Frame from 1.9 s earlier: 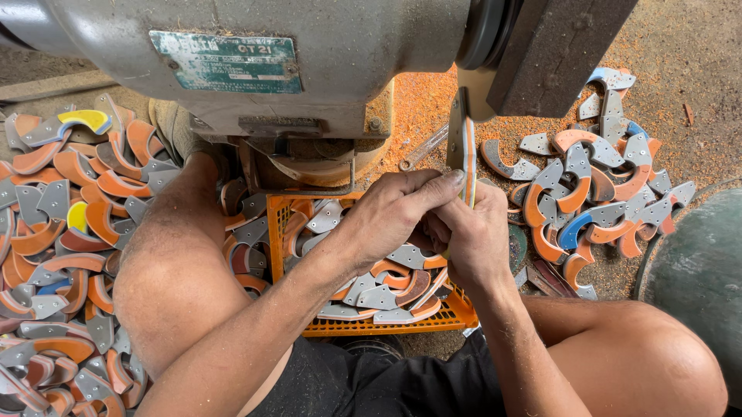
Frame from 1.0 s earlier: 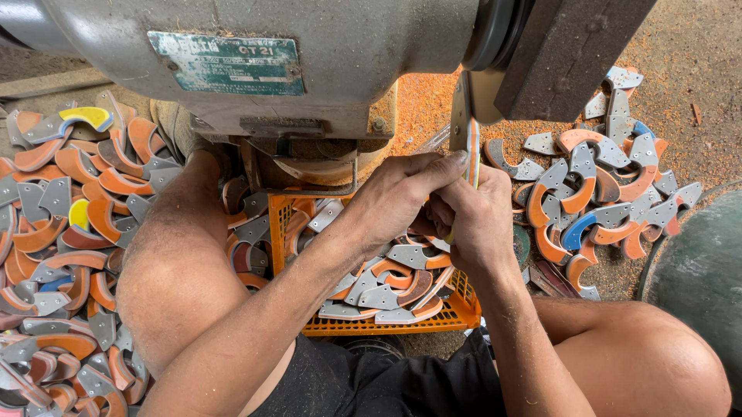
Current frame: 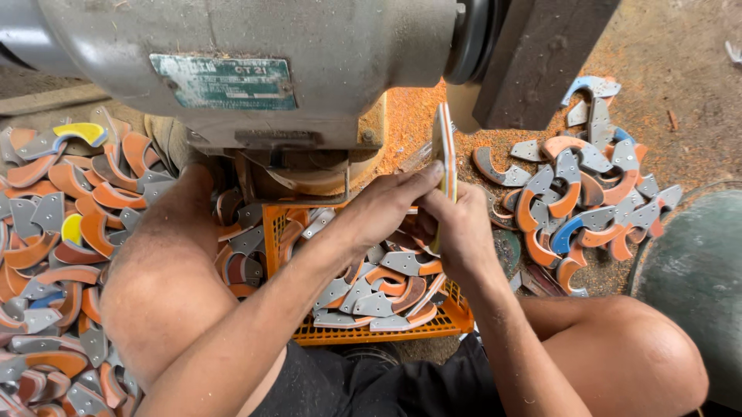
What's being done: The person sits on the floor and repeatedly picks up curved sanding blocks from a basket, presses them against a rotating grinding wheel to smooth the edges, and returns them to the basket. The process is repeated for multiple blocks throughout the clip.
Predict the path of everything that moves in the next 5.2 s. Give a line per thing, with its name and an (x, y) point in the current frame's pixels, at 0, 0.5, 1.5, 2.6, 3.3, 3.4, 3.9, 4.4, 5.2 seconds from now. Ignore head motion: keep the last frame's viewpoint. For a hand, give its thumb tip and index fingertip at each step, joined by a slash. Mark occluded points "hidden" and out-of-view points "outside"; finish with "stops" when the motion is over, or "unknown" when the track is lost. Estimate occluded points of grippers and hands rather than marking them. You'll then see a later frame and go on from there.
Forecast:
curved yellow sanding block with grey metal plate: (448, 174) (445, 210) (447, 201) (447, 193) (448, 188) (450, 187) (452, 178) (452, 172) (456, 163)
left hand: (435, 163)/(444, 195) (438, 188)/(433, 183) (436, 208)/(447, 197) (437, 194)/(447, 195) (438, 192)/(448, 193) (438, 192)/(447, 191) (439, 188)/(445, 187) (440, 188)/(445, 184) (445, 177)/(449, 179)
right hand: (424, 185)/(425, 204) (460, 189)/(440, 201) (459, 181)/(433, 212) (459, 170)/(438, 215) (457, 165)/(438, 214) (457, 166)/(439, 214) (454, 171)/(444, 211) (453, 162)/(440, 196) (462, 151)/(443, 182)

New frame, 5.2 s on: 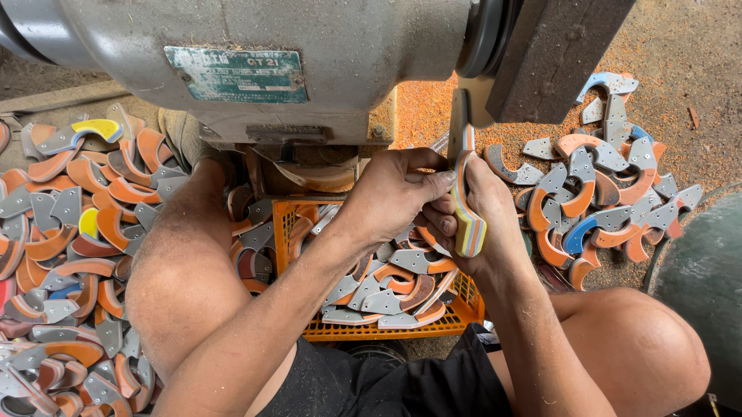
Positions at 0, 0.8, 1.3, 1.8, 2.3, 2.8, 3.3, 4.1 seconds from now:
curved yellow sanding block with grey metal plate: (463, 162) (466, 153) (469, 148) (451, 166) (459, 204) (458, 200) (461, 191) (464, 166)
left hand: (450, 177)/(455, 178) (453, 167)/(457, 168) (456, 161)/(461, 165) (442, 172)/(446, 165) (446, 211)/(456, 213) (447, 205)/(459, 203) (446, 198)/(459, 194) (452, 174)/(459, 171)
right hand: (469, 150)/(448, 182) (472, 141)/(453, 176) (477, 135)/(456, 171) (456, 148)/(436, 172) (470, 184)/(441, 226) (469, 179)/(440, 218) (472, 171)/(448, 219) (474, 144)/(449, 186)

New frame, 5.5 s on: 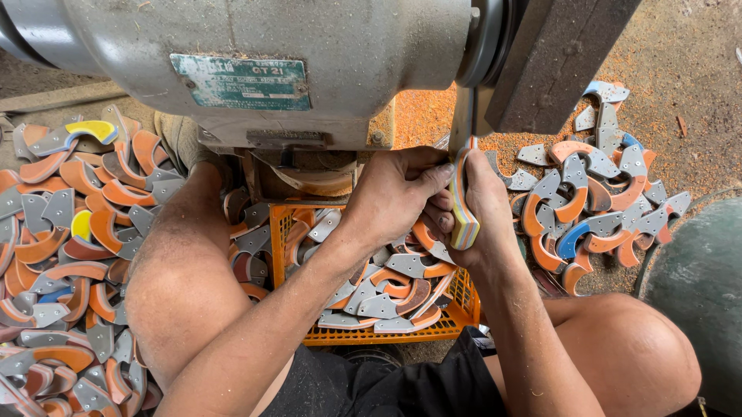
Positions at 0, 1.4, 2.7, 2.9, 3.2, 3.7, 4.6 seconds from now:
curved yellow sanding block with grey metal plate: (461, 158) (464, 149) (454, 150) (438, 184) (446, 211) (454, 207) (459, 159)
left hand: (448, 169)/(457, 175) (447, 154)/(459, 165) (443, 159)/(440, 176) (444, 175)/(425, 144) (458, 236)/(451, 174) (464, 231)/(443, 225) (462, 173)/(451, 194)
right hand: (471, 144)/(454, 191) (468, 140)/(452, 170) (454, 128)/(434, 157) (442, 182)/(433, 184) (417, 236)/(418, 252) (430, 221)/(416, 236) (441, 178)/(434, 198)

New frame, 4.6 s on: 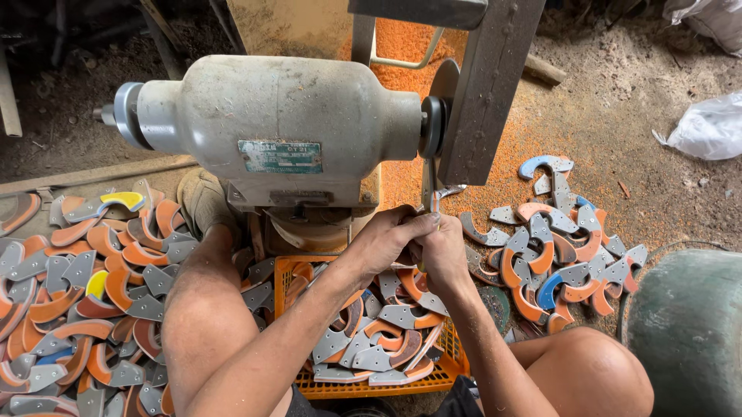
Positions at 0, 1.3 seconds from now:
curved yellow sanding block with grey metal plate: (431, 208) (367, 282)
left hand: (433, 216)/(428, 236) (387, 269)/(376, 224)
right hand: (419, 225)/(415, 240) (359, 324)/(368, 294)

